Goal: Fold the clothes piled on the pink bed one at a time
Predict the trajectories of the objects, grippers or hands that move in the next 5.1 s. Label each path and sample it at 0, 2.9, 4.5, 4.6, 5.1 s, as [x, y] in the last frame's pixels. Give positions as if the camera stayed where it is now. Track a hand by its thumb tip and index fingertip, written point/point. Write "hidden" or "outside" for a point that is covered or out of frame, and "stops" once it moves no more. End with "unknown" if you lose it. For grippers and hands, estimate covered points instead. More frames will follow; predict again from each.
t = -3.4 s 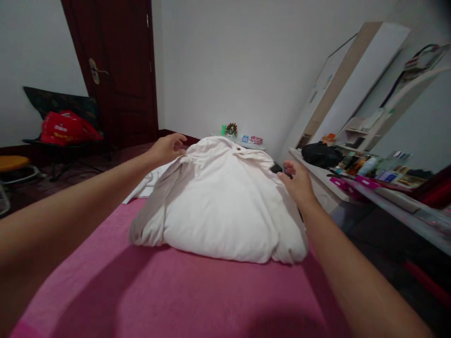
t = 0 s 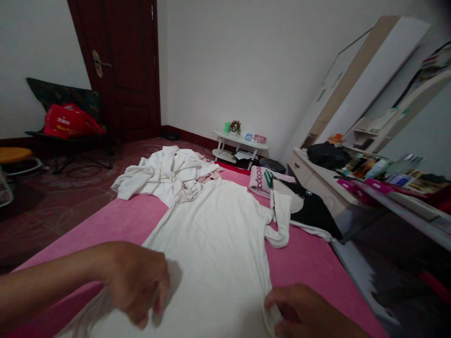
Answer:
white long-sleeved shirt: [215, 258] [213, 245] [204, 244] [203, 244] [200, 246]
left hand: [149, 312]/[160, 321] [206, 180]/[209, 172] [175, 170]/[169, 162] unknown

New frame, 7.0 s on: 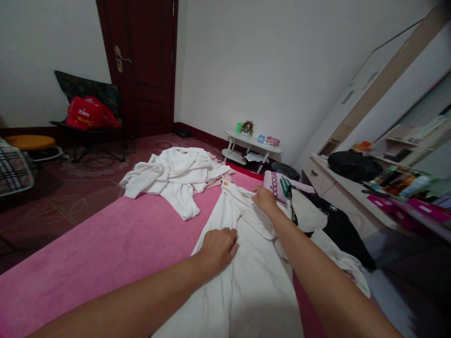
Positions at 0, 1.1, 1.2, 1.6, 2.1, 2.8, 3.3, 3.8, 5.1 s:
white long-sleeved shirt: [241, 263] [241, 246] [241, 243] [243, 245] [244, 250] [237, 283] [233, 297] [247, 260] [247, 260]
left hand: [238, 245]/[234, 243] [237, 246]/[236, 244] [237, 246]/[236, 244] [237, 246]/[238, 242] [238, 247]/[238, 228] [231, 235]/[237, 222] [236, 243]/[242, 231] [237, 244]/[242, 232] [230, 243]/[241, 222]
right hand: [255, 198]/[253, 192] [232, 179]/[236, 185] unknown

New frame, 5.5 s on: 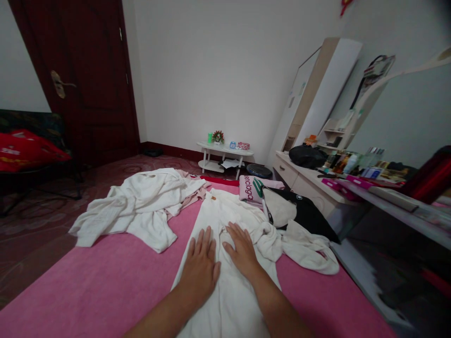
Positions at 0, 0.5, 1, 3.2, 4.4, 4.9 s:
white long-sleeved shirt: [227, 277] [227, 277] [227, 277] [219, 306] [221, 291] [216, 273]
left hand: [215, 262]/[218, 239] [217, 263]/[216, 241] [217, 263]/[216, 241] [215, 254]/[214, 236] [222, 228]/[227, 221] unknown
right hand: [227, 243]/[225, 228] [226, 242]/[225, 228] [247, 233]/[242, 223] [268, 216]/[267, 213] [219, 282]/[203, 265] [219, 287]/[203, 280]

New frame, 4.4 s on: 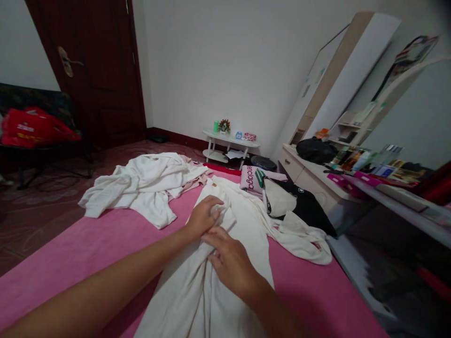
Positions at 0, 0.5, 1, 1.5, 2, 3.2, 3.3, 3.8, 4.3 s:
white long-sleeved shirt: [213, 266] [209, 252] [217, 247] [209, 253] [214, 277] [219, 256] [219, 254] [210, 257] [206, 270]
right hand: [213, 258]/[198, 242] [213, 263]/[198, 255] [209, 283]/[197, 260] [229, 271]/[214, 261] [273, 214]/[274, 205] [229, 196]/[230, 200] [224, 194]/[226, 198] [218, 186]/[215, 185] [227, 269]/[206, 257]

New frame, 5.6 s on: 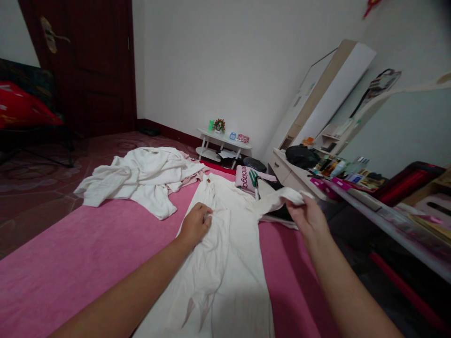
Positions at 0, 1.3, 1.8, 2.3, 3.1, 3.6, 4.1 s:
white long-sleeved shirt: [218, 258] [214, 251] [202, 246] [210, 236] [199, 248] [199, 250] [200, 245]
left hand: [209, 217]/[213, 213] [222, 163]/[214, 171] [193, 184]/[198, 182] [215, 220]/[216, 215] [170, 187]/[173, 181] [170, 192]/[169, 190] [160, 170]/[161, 167]
right hand: [297, 189]/[295, 190] [247, 281]/[244, 254] [217, 245]/[214, 242] [221, 197]/[221, 190] [213, 206]/[214, 196] stops

